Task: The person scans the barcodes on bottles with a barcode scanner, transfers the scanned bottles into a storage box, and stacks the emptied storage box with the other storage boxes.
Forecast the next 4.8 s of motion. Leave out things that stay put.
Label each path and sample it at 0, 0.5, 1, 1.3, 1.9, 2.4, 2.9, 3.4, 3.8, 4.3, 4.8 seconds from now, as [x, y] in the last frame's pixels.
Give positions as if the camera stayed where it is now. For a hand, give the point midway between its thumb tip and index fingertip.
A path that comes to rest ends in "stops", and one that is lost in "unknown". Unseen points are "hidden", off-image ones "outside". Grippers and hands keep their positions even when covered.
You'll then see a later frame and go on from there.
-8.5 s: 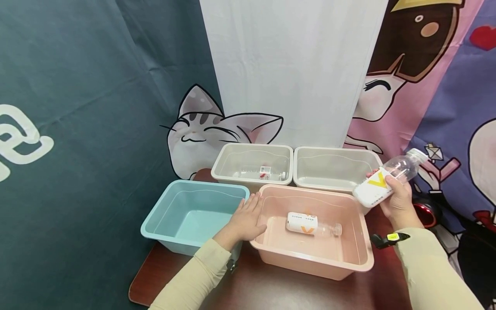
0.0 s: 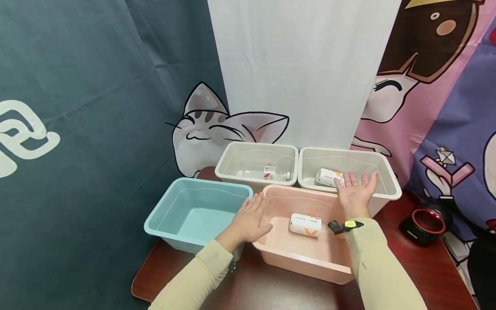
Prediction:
clear bottle with white and orange label: [316, 227] [316, 227] [316, 227] [316, 227] [316, 227] [313, 232] [314, 232] [312, 228] [310, 222] [309, 215] [313, 208]
right hand: [372, 172] [341, 162] [314, 191] [308, 210] [305, 221] [310, 234] [311, 238] [309, 234] [305, 226] [302, 216] [305, 205]

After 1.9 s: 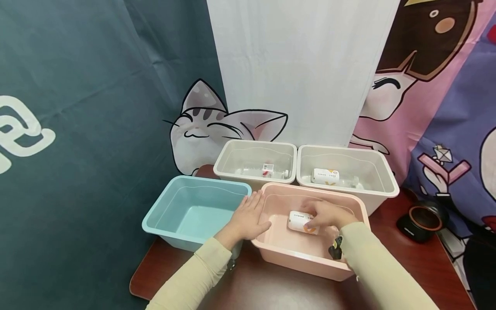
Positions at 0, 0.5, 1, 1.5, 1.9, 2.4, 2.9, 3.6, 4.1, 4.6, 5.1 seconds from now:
clear bottle with white and orange label: [313, 224] [312, 230] [313, 229] [310, 226] [309, 220] [308, 213] [312, 206] [315, 196] [315, 195] [320, 191] [320, 193]
right hand: [304, 218] [308, 232] [309, 236] [308, 232] [303, 224] [301, 214] [303, 203] [310, 192] [311, 188] [317, 182] [318, 184]

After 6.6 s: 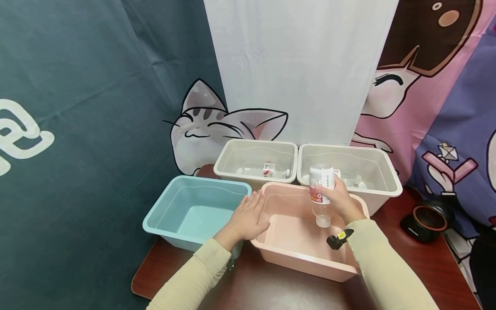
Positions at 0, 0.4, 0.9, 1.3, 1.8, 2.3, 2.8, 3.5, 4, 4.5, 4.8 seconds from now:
clear bottle with white and orange label: [322, 195] [322, 194] [329, 186] [343, 181] [368, 181] [398, 183] [414, 189] [420, 197] [428, 205] [435, 217] [436, 221]
right hand: [318, 180] [319, 179] [325, 173] [338, 169] [365, 168] [393, 170] [412, 175] [414, 187] [422, 202] [433, 216] [433, 218]

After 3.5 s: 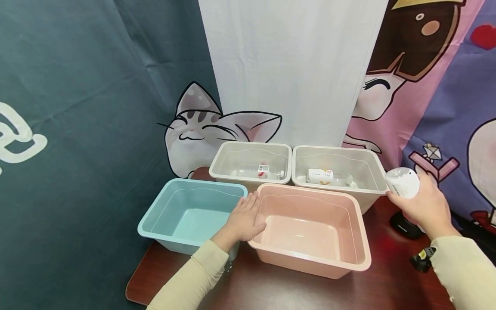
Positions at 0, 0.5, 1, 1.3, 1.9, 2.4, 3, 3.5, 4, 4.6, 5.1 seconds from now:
clear bottle with white and orange label: [408, 195] [415, 202] [422, 213] [423, 217] [424, 224] [425, 226] [426, 231] [428, 221] [420, 200] [393, 182] [366, 177]
right hand: [403, 186] [410, 200] [420, 212] [420, 215] [418, 219] [417, 222] [417, 223] [418, 214] [407, 194] [378, 178] [347, 176]

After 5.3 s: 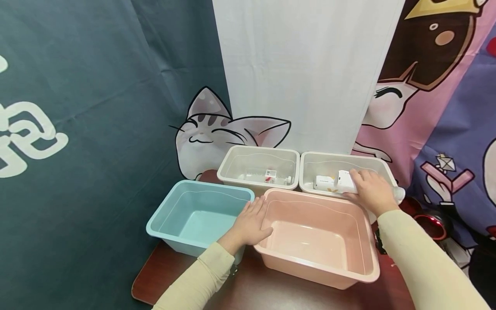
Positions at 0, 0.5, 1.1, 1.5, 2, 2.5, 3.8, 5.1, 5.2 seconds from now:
clear bottle with white and orange label: [368, 186] [362, 186] [346, 188] [334, 192] stops
pink plastic storage box: [315, 238] [315, 238] [315, 238] [315, 238] [315, 238] [315, 238] [316, 237] [341, 244] [341, 244]
right hand: [349, 184] [344, 185] [342, 185] [346, 185] [358, 180] [371, 182] [368, 235] [412, 226] unknown

